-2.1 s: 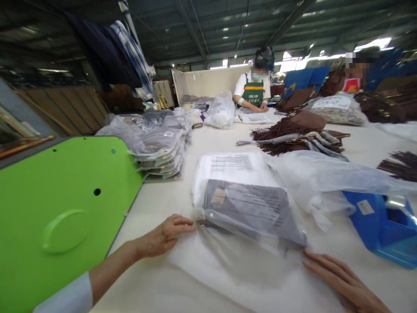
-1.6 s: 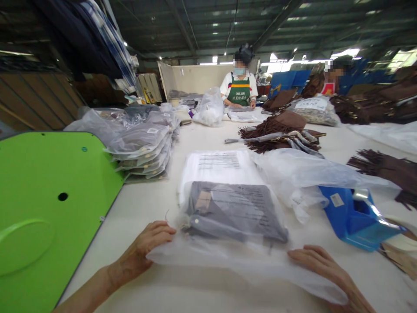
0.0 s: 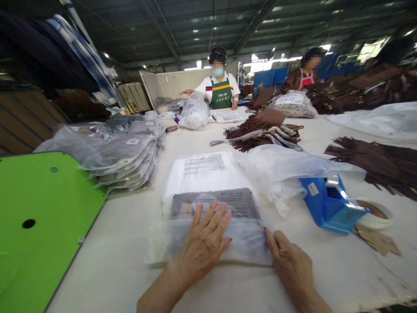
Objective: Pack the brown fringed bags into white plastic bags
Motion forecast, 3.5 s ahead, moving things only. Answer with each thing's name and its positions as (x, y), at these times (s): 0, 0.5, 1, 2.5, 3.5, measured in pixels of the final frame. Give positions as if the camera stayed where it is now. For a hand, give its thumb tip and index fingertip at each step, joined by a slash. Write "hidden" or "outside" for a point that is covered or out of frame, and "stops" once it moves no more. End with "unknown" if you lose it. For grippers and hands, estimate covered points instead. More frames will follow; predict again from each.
right hand: (267, 233)/(272, 246) (273, 231)/(282, 243) (357, 189)/(357, 204) (295, 247)/(295, 251) (246, 217)/(243, 210)

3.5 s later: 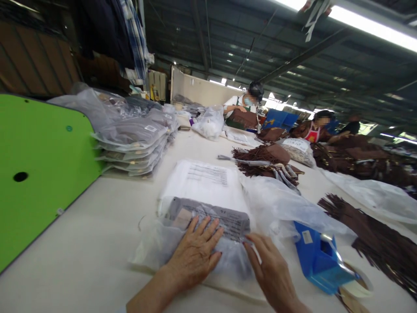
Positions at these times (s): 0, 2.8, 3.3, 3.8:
white plastic bag with a brown bag inside: (203, 239) hidden (203, 240) (193, 240)
right hand: (245, 243)/(243, 235) (318, 295)/(313, 294) (179, 263)/(185, 277) (173, 226)/(178, 230)

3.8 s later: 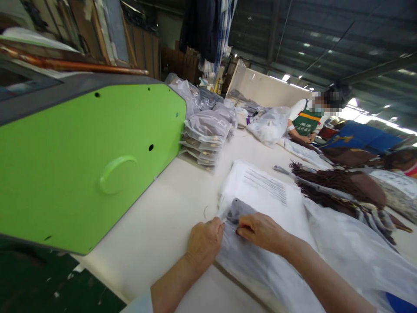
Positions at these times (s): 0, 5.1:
brown fringed bag: (355, 184) (408, 170)
right hand: (241, 230)/(245, 237) outside

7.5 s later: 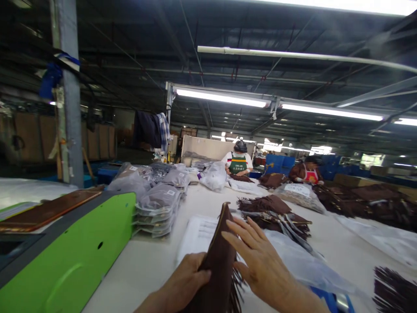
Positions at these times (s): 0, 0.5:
brown fringed bag: (217, 265) (214, 308)
right hand: (239, 256)/(223, 234) outside

